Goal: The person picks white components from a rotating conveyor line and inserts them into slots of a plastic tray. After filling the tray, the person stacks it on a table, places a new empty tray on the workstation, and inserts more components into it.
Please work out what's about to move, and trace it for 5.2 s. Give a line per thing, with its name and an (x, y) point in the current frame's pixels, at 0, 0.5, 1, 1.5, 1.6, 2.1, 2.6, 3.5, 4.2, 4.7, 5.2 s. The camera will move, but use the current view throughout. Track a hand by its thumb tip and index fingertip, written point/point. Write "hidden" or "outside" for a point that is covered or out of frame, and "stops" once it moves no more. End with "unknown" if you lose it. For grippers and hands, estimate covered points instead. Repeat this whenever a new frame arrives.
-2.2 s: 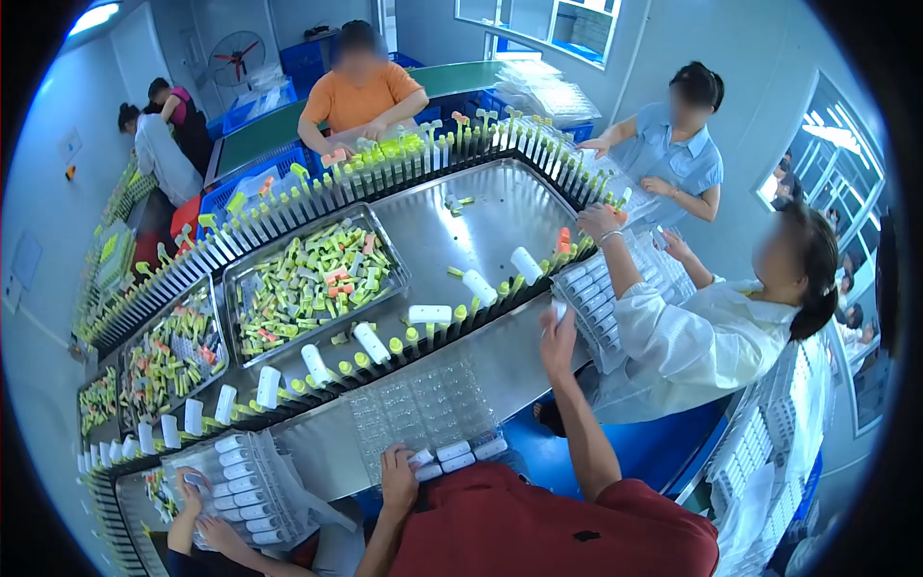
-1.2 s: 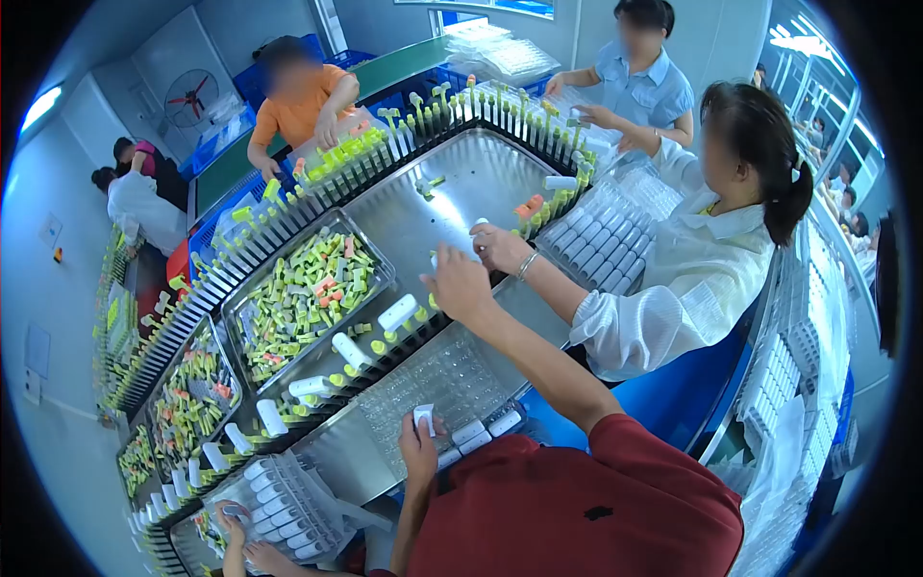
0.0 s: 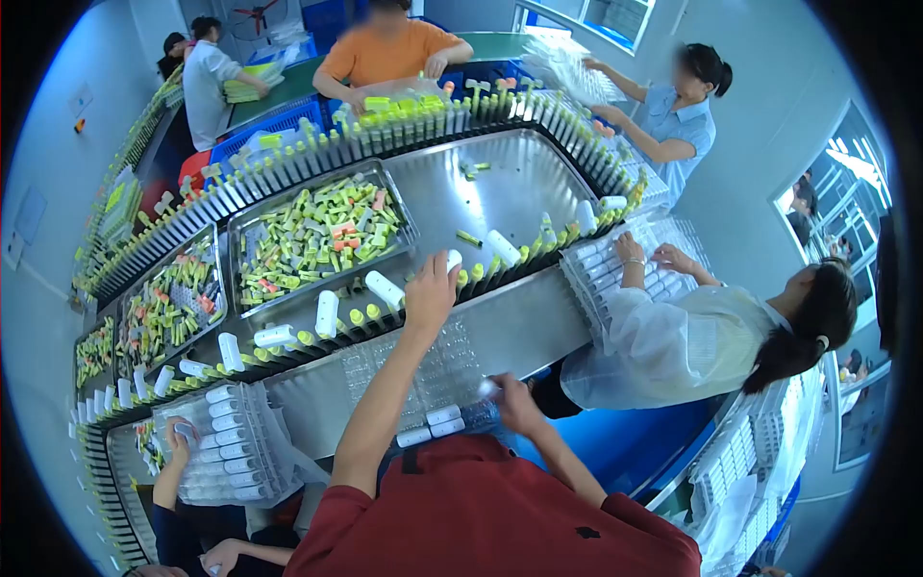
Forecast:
empty clear plastic tray: (418, 382) (418, 382) (418, 382) (418, 382) (418, 382) (418, 382) (418, 382) (418, 382) (425, 387) (417, 374) (466, 365)
white plastic component: (453, 263) (344, 330) (344, 330) (344, 330) (344, 330) (344, 330) (344, 330) hidden hidden hidden hidden
white plastic component: (487, 388) (500, 234) (453, 280) (453, 280) (453, 280) (453, 280) (453, 280) (453, 280) hidden hidden hidden
white plastic component: (414, 436) (413, 429) (417, 435) (458, 360) (485, 333) (457, 260) (418, 278) (293, 332) (293, 332) hidden hidden
white plastic component: (447, 427) (447, 427) (447, 427) (443, 428) (441, 432) (453, 413) (534, 310) (408, 284) (408, 284) hidden hidden
white plastic component: (443, 414) (443, 414) (443, 414) (443, 414) (443, 414) (443, 414) (443, 414) (440, 392) (448, 258) (327, 300) hidden
left hand: (458, 266)/(444, 256) (427, 422)/(421, 416) (418, 447)/(411, 435) (467, 365)/(461, 352) (496, 336)/(493, 325) (467, 257)/(455, 248) (421, 295)/(410, 267) (438, 397)/(429, 385) (455, 263)/(439, 261) (330, 313)/(317, 298) (351, 334)/(352, 330)
right hand: (493, 392)/(497, 379) (490, 251)/(498, 227) (449, 346)/(449, 324) (456, 427)/(450, 417) (453, 432)/(446, 422) (466, 417)/(463, 401) (533, 314)/(529, 311) (460, 352)/(473, 341) (499, 398)/(499, 400) (486, 382)/(485, 383) (511, 391)/(513, 388)

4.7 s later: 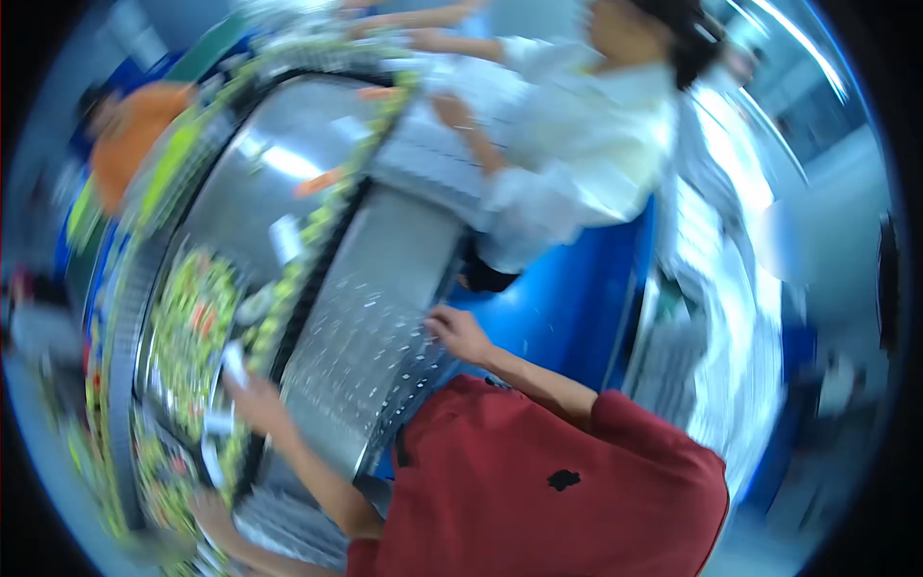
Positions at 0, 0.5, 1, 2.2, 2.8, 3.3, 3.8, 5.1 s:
empty clear plastic tray: (361, 361) (367, 351) (742, 370) (729, 382) (729, 382) (729, 382) (729, 382) hidden
plastic tray of white components: hidden (656, 221) (656, 221) (656, 221) (656, 214) (620, 236) (594, 260) (493, 315)
left hand: (247, 370)/(228, 367) (285, 366)/(284, 360) (453, 313)/(460, 315) (605, 180)/(601, 183) (626, 164)/(620, 173) (585, 182)/(578, 194) (533, 225)/(525, 227) (400, 312)/(412, 300)
right hand: (428, 320)/(429, 320) (446, 340)/(447, 331) (704, 452)/(706, 440) (608, 286)/(598, 286) (645, 267)/(627, 266) (609, 294)/(593, 294) (601, 320)/(590, 318) (519, 383)/(541, 385)

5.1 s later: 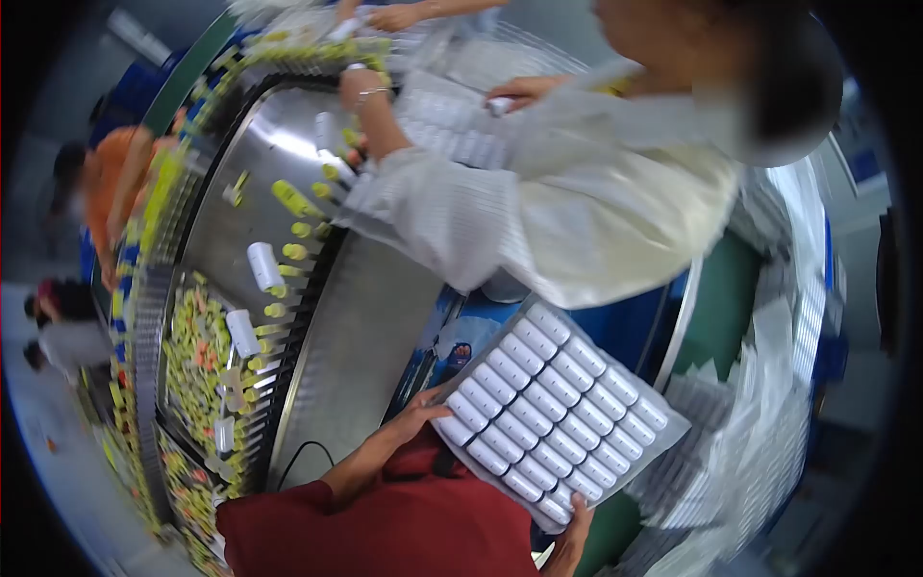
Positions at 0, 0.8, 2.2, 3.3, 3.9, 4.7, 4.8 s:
plastic tray of white components: (555, 415) (496, 434) (467, 445) stops
white plastic component: hidden (389, 432) (270, 557) outside outside hidden hidden
white plastic component: hidden (513, 335) (466, 459) outside hidden hidden hidden
white plastic component: hidden (394, 441) (394, 441) hidden (375, 489) (262, 539) (270, 559)
white plastic component: hidden (436, 420) (436, 420) (436, 420) (436, 420) (446, 518) outside
left hand: (448, 412)/(460, 385) (457, 520)/(425, 508) (286, 529)/(273, 532) (389, 457)/(362, 447) (400, 491)/(375, 489) (264, 534)/(264, 542) (279, 554)/(267, 561)
right hand: (573, 498)/(590, 479) (584, 427)/(570, 397) (481, 426)/(470, 400) (280, 506)/(270, 492) (434, 498)/(428, 480) (434, 425)/(432, 410) (373, 437)/(380, 417)

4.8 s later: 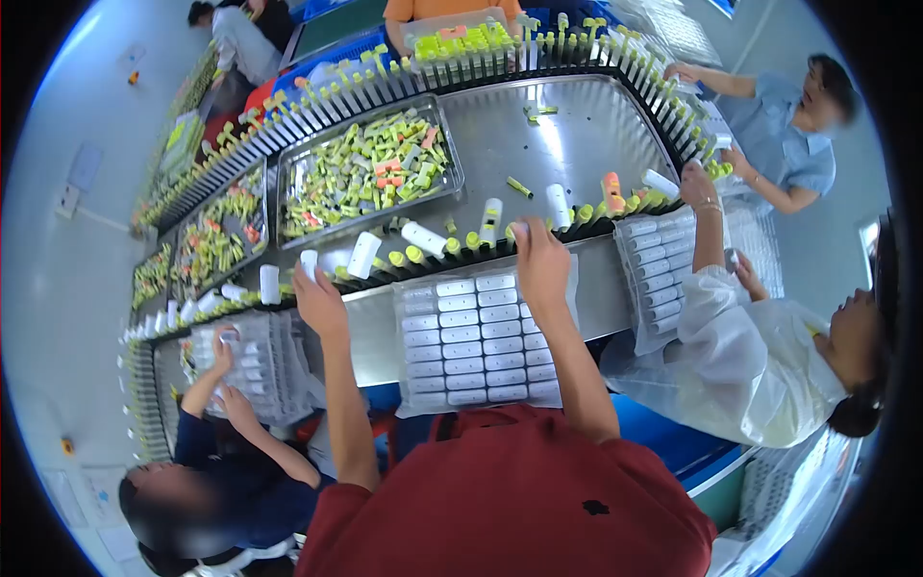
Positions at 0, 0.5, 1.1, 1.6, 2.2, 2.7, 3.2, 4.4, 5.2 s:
white plastic component: (309, 264) (264, 281) (264, 281) hidden hidden hidden hidden hidden hidden
white plastic component: (513, 231) (406, 227) (299, 300) (299, 300) hidden hidden hidden hidden hidden
white plastic component: (420, 323) (415, 316) (463, 209) (398, 231) (370, 243) (370, 243) hidden hidden hidden
white plastic component: hidden hidden (542, 302) (565, 286) (481, 199) (429, 235) (429, 235) hidden hidden
white plastic component: hidden hidden hidden (422, 340) (428, 333) (421, 324) (537, 221) (153, 291) (153, 291)
white plastic component: hidden hidden hidden (497, 281) (497, 281) (497, 281) (497, 281) (497, 281) (455, 291)
left hand: (319, 268)/(302, 265) (439, 327)/(432, 314) (493, 235)/(495, 217) (405, 230)/(387, 234) (446, 348)/(435, 327) (431, 329)/(418, 317) (518, 234)/(522, 216) (469, 294)/(460, 275) (464, 297)/(452, 283)
right hand: (514, 225)/(519, 226) (404, 261)/(407, 233) (516, 322)/(524, 299) (566, 282)/(565, 279) (476, 202)/(493, 205) (563, 373)/(568, 370) (566, 427)/(571, 425) (564, 369)/(567, 360) (599, 141)/(616, 130)

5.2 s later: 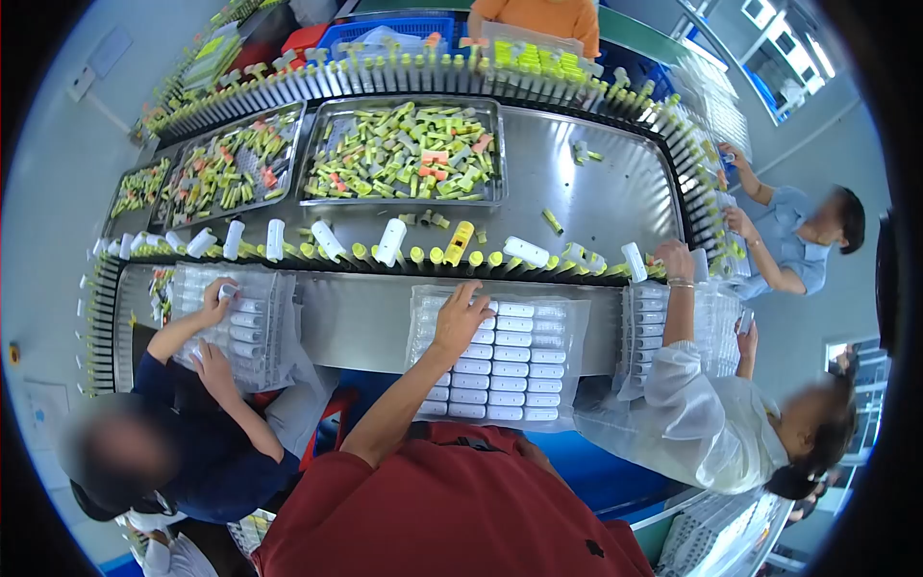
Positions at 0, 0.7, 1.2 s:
white plastic component: (482, 304) (484, 305) (403, 259)
left hand: (492, 313)/(485, 297) (486, 315)/(480, 298) (409, 262)/(402, 264)
right hand: (655, 215)/(669, 209) (587, 361)/(600, 342) (525, 455)/(540, 445)

